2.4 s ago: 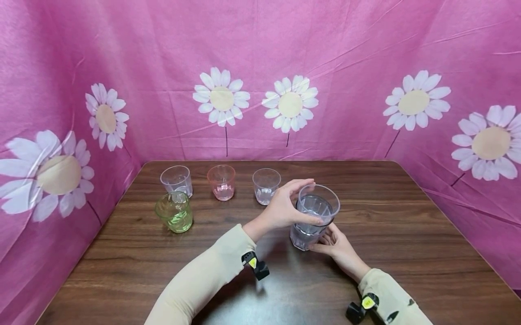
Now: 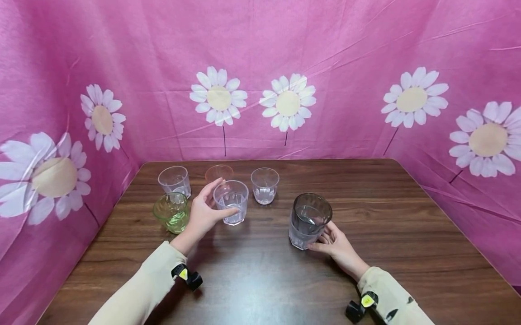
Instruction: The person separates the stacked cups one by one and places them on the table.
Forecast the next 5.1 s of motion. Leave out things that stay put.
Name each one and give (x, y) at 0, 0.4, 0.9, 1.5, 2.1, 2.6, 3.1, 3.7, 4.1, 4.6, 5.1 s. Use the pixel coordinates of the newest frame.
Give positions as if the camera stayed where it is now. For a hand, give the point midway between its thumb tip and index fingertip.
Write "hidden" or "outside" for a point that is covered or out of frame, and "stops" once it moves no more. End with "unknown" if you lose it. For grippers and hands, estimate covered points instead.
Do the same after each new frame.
clear plastic cup: (231, 201) (222, 209) stops
dark gray plastic cup: (310, 215) (310, 215) (310, 215) (310, 215) (310, 215) (310, 215) (310, 215) (311, 215) (311, 215) (310, 198) (284, 189)
left hand: (232, 195) (223, 203) (220, 206) (228, 191) (262, 187) (298, 197) (314, 205) (317, 210) (317, 210) (314, 193) (287, 182)

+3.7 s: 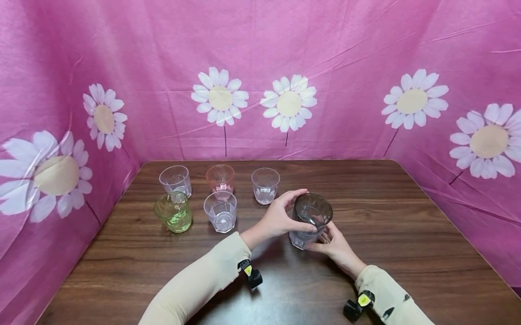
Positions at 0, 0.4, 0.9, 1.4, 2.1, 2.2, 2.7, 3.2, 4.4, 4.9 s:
dark gray plastic cup: (312, 215) (311, 215) (310, 197) (285, 189) (269, 203) (270, 206) (271, 216) stops
clear plastic cup: (304, 236) (304, 236) (304, 236) (304, 236) (304, 236) (304, 236) (304, 236) (304, 236) (311, 225) (313, 202)
left hand: (317, 210) (317, 210) (314, 193) (287, 182) (273, 198) (274, 201) (275, 210) (274, 210) (251, 200) (221, 211)
right hand: (315, 232) (314, 232) (315, 233) (316, 235) (316, 235) (316, 235) (315, 236) (316, 236) (319, 232) (323, 210)

